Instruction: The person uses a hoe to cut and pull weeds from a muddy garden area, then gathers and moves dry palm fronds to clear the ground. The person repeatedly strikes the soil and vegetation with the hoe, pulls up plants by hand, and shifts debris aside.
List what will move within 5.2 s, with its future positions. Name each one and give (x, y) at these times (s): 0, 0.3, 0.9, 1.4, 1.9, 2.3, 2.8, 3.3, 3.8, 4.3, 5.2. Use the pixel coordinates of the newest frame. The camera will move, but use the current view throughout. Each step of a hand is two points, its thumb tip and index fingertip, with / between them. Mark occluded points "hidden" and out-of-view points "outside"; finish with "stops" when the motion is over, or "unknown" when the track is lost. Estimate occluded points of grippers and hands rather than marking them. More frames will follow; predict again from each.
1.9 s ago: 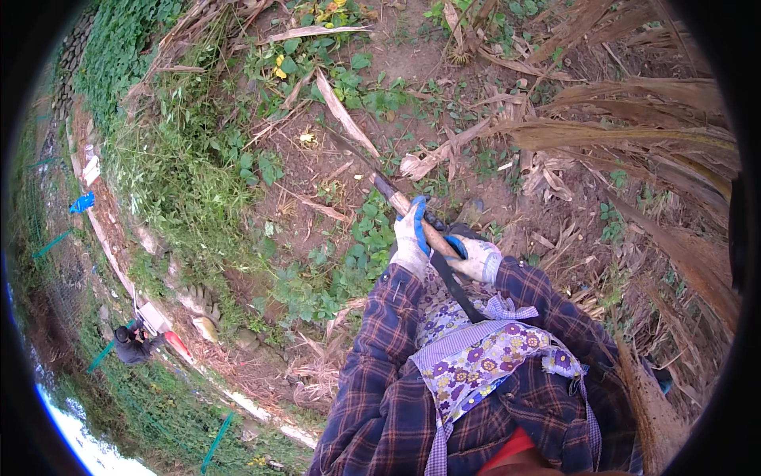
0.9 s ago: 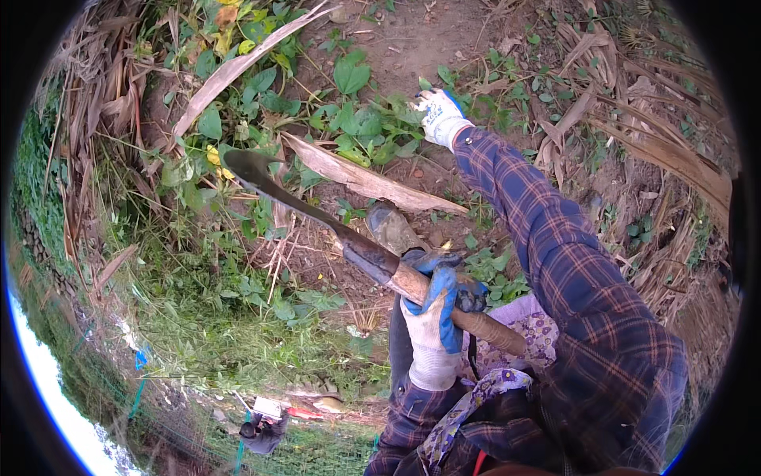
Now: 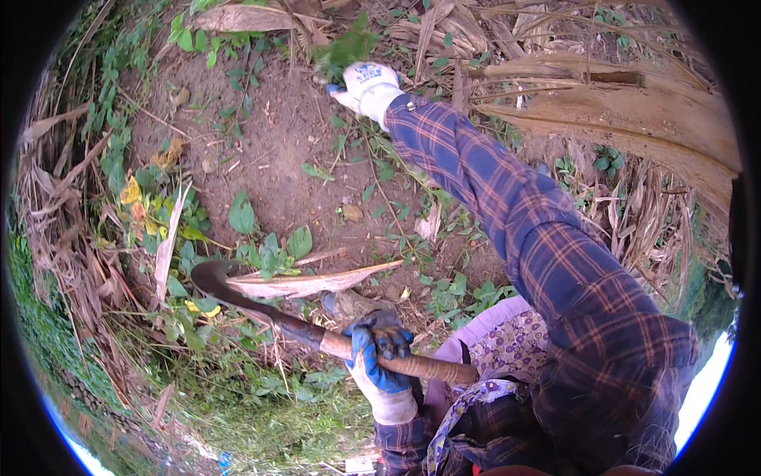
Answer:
sickle with wooden handle: (312, 334) (301, 341) (294, 338) (319, 297) (317, 293) (300, 305) (296, 306) (300, 306) (299, 312) (300, 312) (313, 306)
bunch of green weeds: (347, 50) (357, 23) (386, 43) (356, 148) (408, 124) (379, 91) (425, 262) (432, 115) (344, 103) (422, 116) (393, 117)
left hand: (359, 338)/(370, 319) (355, 342)/(362, 323) (355, 341)/(359, 328) (369, 309)/(382, 296) (366, 298)/(376, 292) (350, 311)/(362, 310) (343, 307)/(355, 300) (348, 308)/(359, 303) (341, 313)/(355, 306) (342, 312)/(355, 306) (355, 313)/(368, 307)
right hand: (334, 100)/(359, 95) (343, 68)/(360, 29) (371, 60)/(381, 55) (355, 192)/(360, 191) (393, 151)/(410, 139) (353, 131)/(380, 98) (430, 303)/(442, 298) (390, 135)/(421, 119) (370, 135)/(366, 122) (432, 155)/(434, 149) (394, 104)/(399, 86)

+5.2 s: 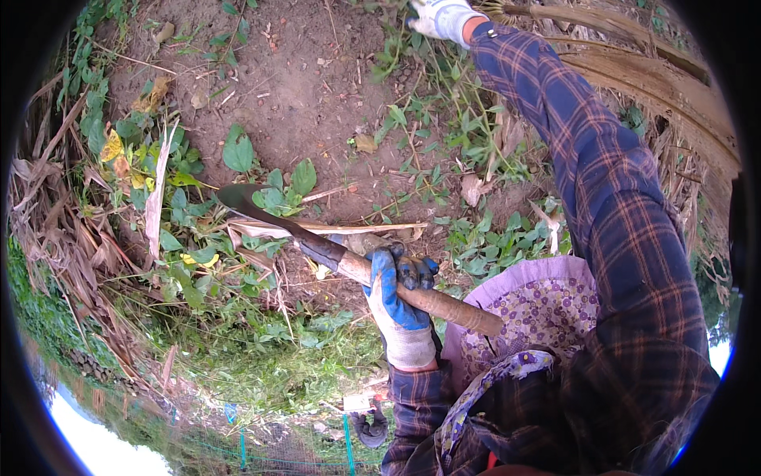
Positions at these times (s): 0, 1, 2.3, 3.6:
sickle with wooden handle: (329, 253) (330, 264) (357, 240) (359, 244)
bunch of green weeds: (410, 43) (390, 124) (445, 146) (479, 167)
left hand: (378, 260)/(393, 252) (376, 273)/(392, 261) (395, 254)/(414, 247) (402, 260)/(417, 251)
right hand: (413, 29)/(418, 12) (373, 163)/(388, 151) (424, 189)/(435, 191) (476, 214)/(490, 208)

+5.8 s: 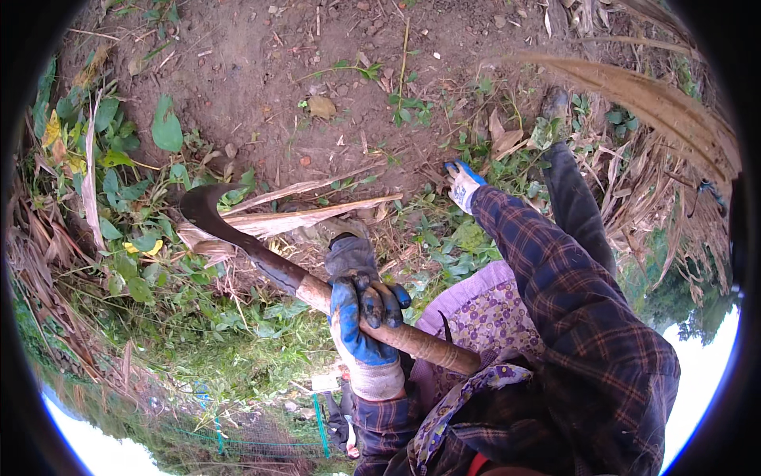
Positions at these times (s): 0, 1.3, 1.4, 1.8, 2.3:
sickle with wooden handle: (288, 276) (307, 345) (311, 373) (307, 372) outside
bunch of green weeds: (490, 169) (522, 35) (279, 61) outside hidden
left hand: (340, 290)/(362, 279) (333, 339)/(334, 329) (325, 368)/(325, 358) (304, 370)/(305, 344) outside
right hand: (457, 177)/(448, 172) outside (206, 83)/(294, 59) outside outside

